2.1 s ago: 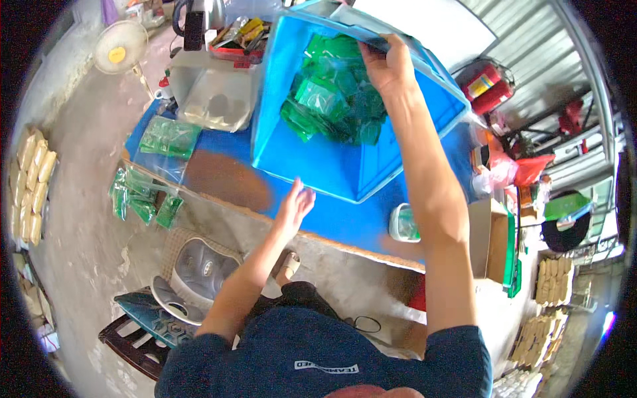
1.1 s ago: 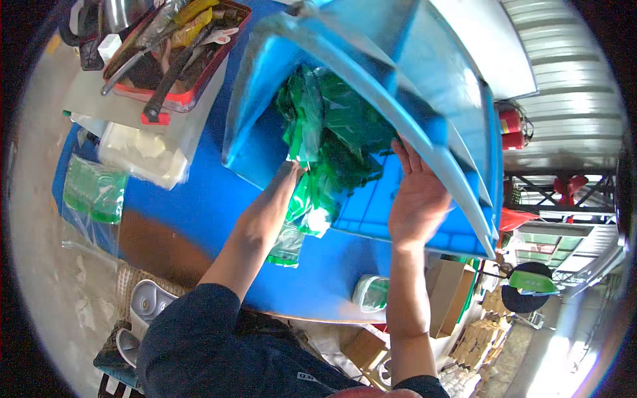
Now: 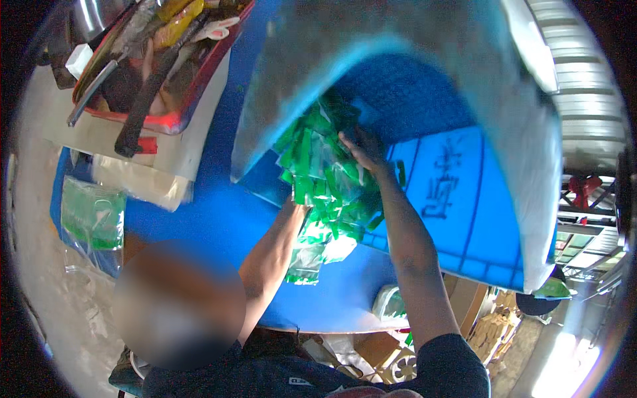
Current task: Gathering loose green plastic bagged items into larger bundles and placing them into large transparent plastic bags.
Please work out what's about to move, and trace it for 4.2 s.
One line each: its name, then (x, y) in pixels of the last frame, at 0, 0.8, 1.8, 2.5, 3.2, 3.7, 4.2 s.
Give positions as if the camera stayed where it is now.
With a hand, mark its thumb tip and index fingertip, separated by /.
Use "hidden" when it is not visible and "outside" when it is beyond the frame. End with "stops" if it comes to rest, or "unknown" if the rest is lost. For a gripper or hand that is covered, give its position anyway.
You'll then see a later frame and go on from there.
heap of loose green packets: (326, 179) (335, 206) (279, 221) (289, 226) stops
stack of green packets: (395, 303) (395, 303) (395, 303) (399, 305) (322, 358) (269, 340) (181, 279)
left hand: (298, 147)/(325, 145) (328, 259)/(315, 228) (253, 266)/(229, 237) (260, 274)/(241, 232) (308, 364)/(313, 330) (264, 345)/(262, 318) (179, 290)/(186, 265)
right hand: (343, 136)/(347, 130) (379, 192)/(378, 174) (345, 262)/(373, 248) (398, 304)/(401, 302) (326, 344)/(331, 332) (268, 318)/(275, 292) (485, 260)/(453, 210)

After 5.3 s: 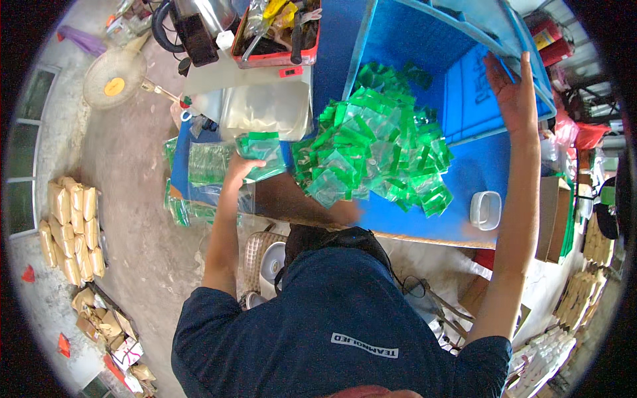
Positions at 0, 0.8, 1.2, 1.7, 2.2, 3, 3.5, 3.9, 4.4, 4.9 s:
blue plastic crate: (443, 65) (459, 78) (455, 92) (442, 98) (521, 83) outside (376, 371) (389, 351) (410, 347) (422, 322)
left hand: (263, 165)/(258, 149) (326, 161)/(321, 155) (341, 81)/(357, 78) (393, 147)/(417, 153) (379, 129)/(389, 154) (461, 366)/(437, 372) (405, 226)/(399, 227) (333, 242)/(328, 242) (296, 276)/(289, 273) (316, 263)/(312, 264)
right hand: (524, 57)/(500, 50) (518, 69)/(512, 60) (492, 176)/(490, 156) (441, 217)/(446, 195) (501, 316)/(523, 272) outside (406, 386)/(404, 386) (417, 366)/(414, 364) (431, 326)/(427, 326) (409, 287)/(403, 288)

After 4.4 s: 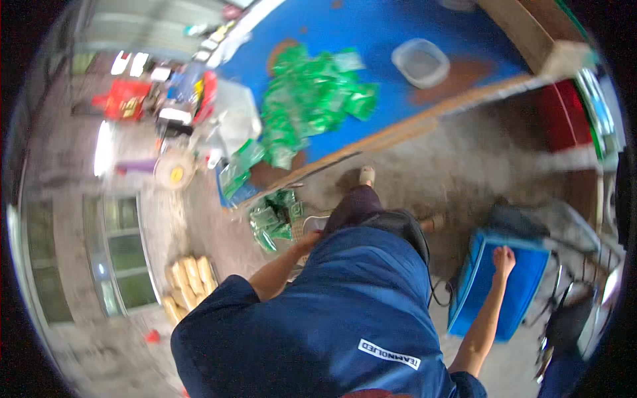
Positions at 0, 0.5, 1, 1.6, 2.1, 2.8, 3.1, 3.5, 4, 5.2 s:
blue plastic crate: (498, 287) (458, 252) stops
stack of green packets: (249, 154) (249, 154) (249, 154) (249, 154) (249, 154) (249, 154) (245, 157) (250, 152) (246, 153) (241, 186)
left hand: (319, 233)/(316, 234) (319, 212)/(324, 217) (310, 209)/(311, 210) (288, 211)/(292, 218) (303, 220)/(304, 224) (252, 211)/(256, 205) (227, 155)/(231, 154) (238, 145)/(235, 146) (237, 146)/(244, 145) (230, 191)/(235, 186)
right hand: (503, 244)/(499, 247) (443, 204)/(440, 209) (377, 204)/(380, 204) (366, 208)/(370, 210) (352, 220)/(356, 228) (292, 209)/(298, 207) (255, 169)/(250, 153) (260, 161)/(255, 148) (255, 163)/(252, 149) (224, 163)/(226, 158)

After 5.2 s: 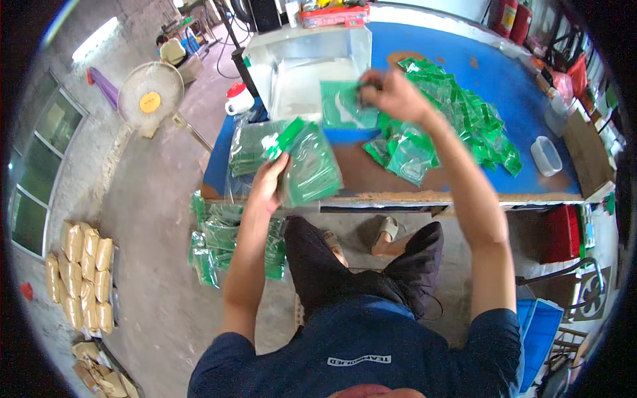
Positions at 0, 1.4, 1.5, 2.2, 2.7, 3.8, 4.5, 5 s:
stack of green packets: (307, 162) (346, 182) (349, 175) (369, 151) (362, 157) (364, 161) (342, 177) (356, 185)
single green packet: (348, 104) (414, 142) (415, 142) hidden hidden hidden hidden hidden
left hand: (284, 154)/(291, 154) (327, 173)/(329, 168) (331, 166)/(332, 161) (374, 165)/(369, 147) (366, 175)/(363, 148) (368, 184)/(359, 146) (324, 182)/(352, 172) (338, 200)/(351, 186)
right hand: (362, 93)/(361, 92) (410, 139)/(415, 119) (413, 139)/(419, 118) (375, 185)/(385, 143) (383, 172)/(381, 148) (367, 192)/(379, 148) (399, 182)/(384, 175) (360, 214)/(392, 174)

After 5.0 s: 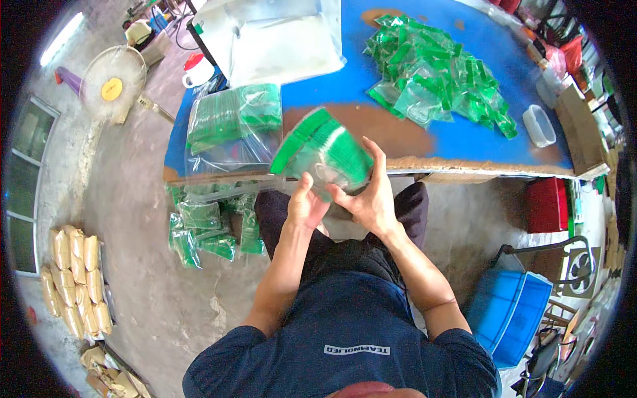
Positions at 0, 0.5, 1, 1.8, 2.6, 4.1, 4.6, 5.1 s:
stack of green packets: (323, 154) (318, 173) (301, 175) (301, 179) (306, 182) stops
left hand: (303, 174)/(318, 155) (299, 176)/(317, 167) (295, 179)/(314, 171) (294, 175)/(318, 167) (294, 177)/(317, 167) (294, 180)/(317, 166) (291, 181)/(317, 170) (290, 185)/(311, 173)
right hand: (329, 189)/(365, 139) (483, 221)/(473, 191) (535, 380)/(511, 376) (349, 202)/(353, 185) (351, 212)/(351, 199) (342, 214)/(333, 204) (340, 219)/(334, 206) (338, 222)/(323, 213)

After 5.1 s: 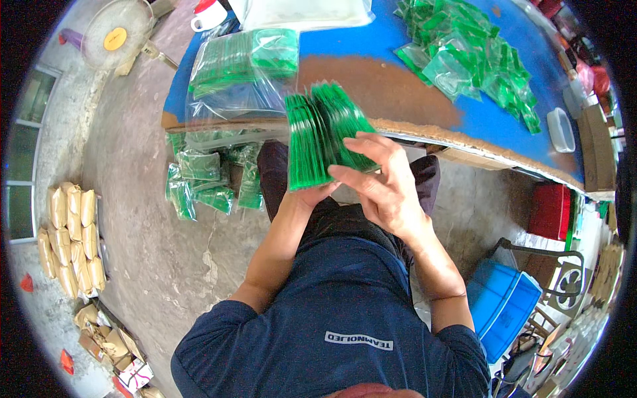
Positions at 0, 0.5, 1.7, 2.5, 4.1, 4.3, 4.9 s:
stack of green packets: (326, 135) (329, 134) (329, 134) (354, 89) (339, 162) (335, 164) (369, 93)
left hand: (302, 136)/(328, 125) (303, 133)/(338, 127) (314, 150)/(332, 129) (369, 113)/(341, 78) (328, 163)/(314, 124) (323, 161)/(309, 126) (264, 123)/(234, 92)
right hand: (355, 183)/(341, 170) (335, 193)/(349, 168) (331, 185)/(342, 170) (354, 140)/(383, 68) (347, 181)/(363, 116) (344, 184)/(360, 117) (369, 117)/(418, 67)

